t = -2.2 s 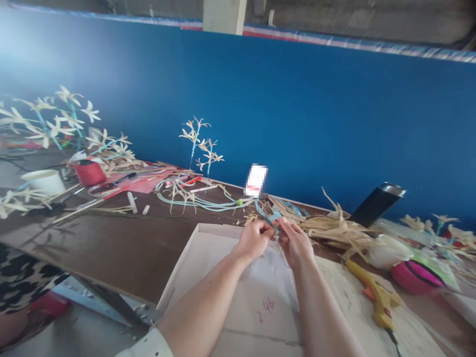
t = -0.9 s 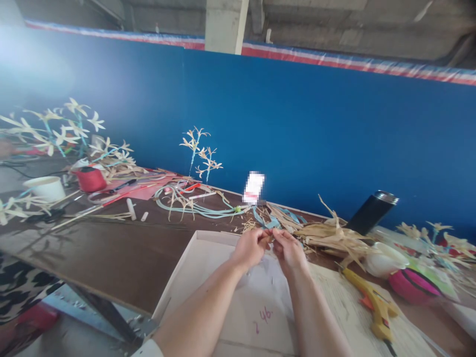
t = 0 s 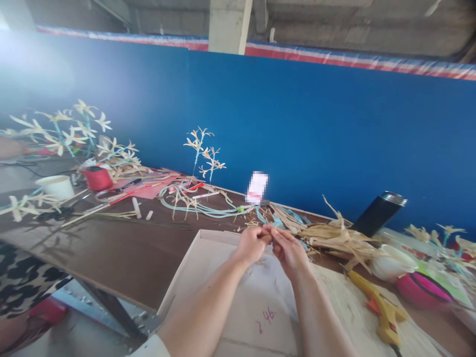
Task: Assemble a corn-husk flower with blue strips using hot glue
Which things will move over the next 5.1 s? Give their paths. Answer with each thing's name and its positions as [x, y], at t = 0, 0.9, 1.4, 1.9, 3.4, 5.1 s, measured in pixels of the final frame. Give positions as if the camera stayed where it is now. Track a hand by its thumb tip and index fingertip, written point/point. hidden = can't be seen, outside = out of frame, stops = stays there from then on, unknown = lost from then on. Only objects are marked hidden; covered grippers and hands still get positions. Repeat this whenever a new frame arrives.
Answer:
right hand: [274, 231]/[270, 226] [283, 228]/[280, 226] [283, 228]/[280, 227] [284, 226]/[277, 228] [272, 231]/[273, 227] [183, 213]/[182, 215]

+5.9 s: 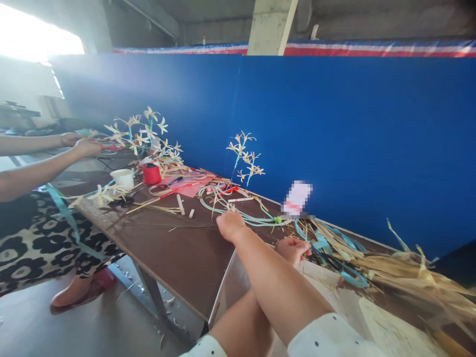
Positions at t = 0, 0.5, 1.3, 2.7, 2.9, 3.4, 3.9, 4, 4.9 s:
small corn-husk piece on thin stem: [306, 251] [309, 251] [311, 254] [313, 256] [314, 257] [317, 257] stops
bundle of thin floral wires: [199, 226] [191, 222] [189, 219] [187, 198] [221, 153] [311, 158] [449, 190] [456, 248] outside
left hand: [304, 237]/[306, 248] [309, 245]/[312, 248] [314, 246]/[314, 251] [315, 249]/[316, 254] [315, 251]/[316, 254] [317, 251]/[316, 255] [318, 254]/[317, 259] [319, 256]/[320, 262] [321, 257]/[322, 264]
right hand: [224, 225]/[221, 226] [225, 226]/[223, 223] [223, 220]/[220, 223] [239, 202]/[233, 199] [247, 198]/[241, 196] [274, 191]/[271, 189] [337, 218]/[334, 216] [371, 234]/[366, 231] [464, 303]/[469, 302]

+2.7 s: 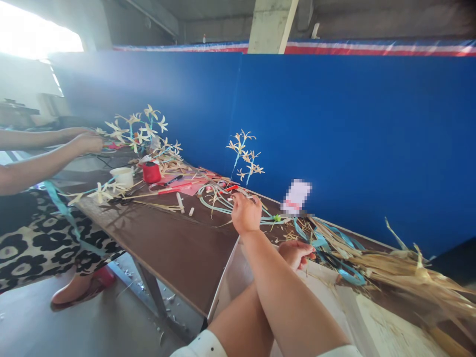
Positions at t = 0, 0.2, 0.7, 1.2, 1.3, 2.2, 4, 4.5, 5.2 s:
bundle of thin floral wires: [186, 195] [220, 151] [309, 156] [442, 186] [448, 243] outside outside hidden hidden
left hand: [313, 247]/[314, 251] [313, 248]/[314, 252] [315, 249]/[314, 253] [316, 252]/[315, 256] [317, 253]/[318, 259] [319, 254]/[320, 261] stops
right hand: [238, 201]/[232, 197] [246, 196]/[240, 194] [273, 190]/[270, 187] [335, 215]/[332, 213] [368, 231]/[363, 228] [458, 299]/[463, 298] outside unknown

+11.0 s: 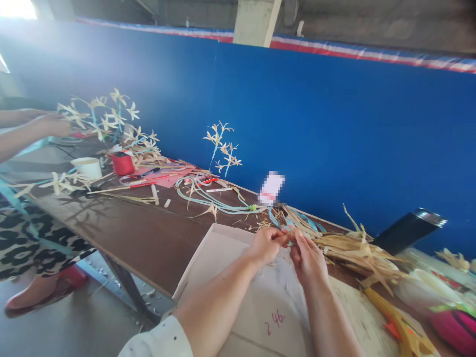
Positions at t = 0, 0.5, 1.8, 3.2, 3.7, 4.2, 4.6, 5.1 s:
small corn-husk piece on thin stem: [289, 234] [286, 235] [287, 237] [271, 217] [269, 212] [263, 209] [261, 208] [257, 205]
black-handled scissors: hidden hidden hidden [292, 238] [303, 219] [298, 227] [289, 230] [279, 238]
left hand: [288, 237]/[287, 245] [289, 236]/[289, 244] [289, 239]/[291, 248] [273, 219]/[275, 222] [271, 215]/[273, 217] [263, 209]/[264, 210] [260, 207]/[258, 208] [256, 203]/[253, 204]
right hand: [298, 232]/[292, 229] [289, 234]/[286, 234] [292, 235]/[289, 237] [297, 244]/[293, 235] [302, 227]/[301, 218] [301, 228]/[295, 221] [292, 239]/[286, 227] [278, 240]/[272, 237]

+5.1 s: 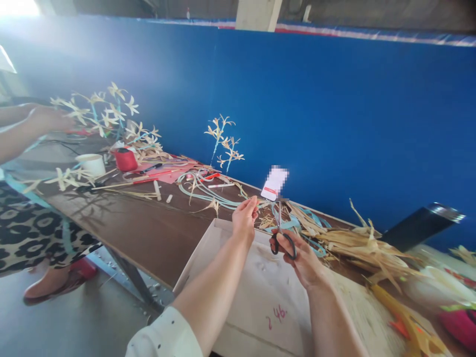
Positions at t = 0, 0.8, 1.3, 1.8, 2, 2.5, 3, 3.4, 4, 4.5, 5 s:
small corn-husk piece on thin stem: [259, 199] [271, 202] [271, 203] [270, 205] [268, 205] [279, 216] [294, 234] [295, 236] [292, 233] [292, 235] [296, 234]
black-handled scissors: [281, 233] [283, 231] [296, 232] [308, 240] [307, 239] [306, 242] hidden hidden hidden hidden hidden
left hand: [257, 197]/[255, 198] [269, 203]/[269, 204] [270, 204]/[268, 205] [271, 207]/[268, 210] [269, 206]/[265, 209] [282, 217]/[280, 222] [296, 238]/[293, 241] [296, 240]/[295, 241] [294, 235]/[290, 240] [291, 236]/[288, 239] [294, 241]/[291, 242]
right hand: [280, 235]/[274, 232] [279, 229]/[277, 224] [291, 228]/[291, 226] [307, 245]/[308, 247] [308, 243]/[308, 243] [312, 233]/[311, 231] [298, 228]/[291, 227] [299, 229]/[296, 230] [296, 228]/[292, 229] [299, 225]/[294, 225] [301, 225]/[299, 230]

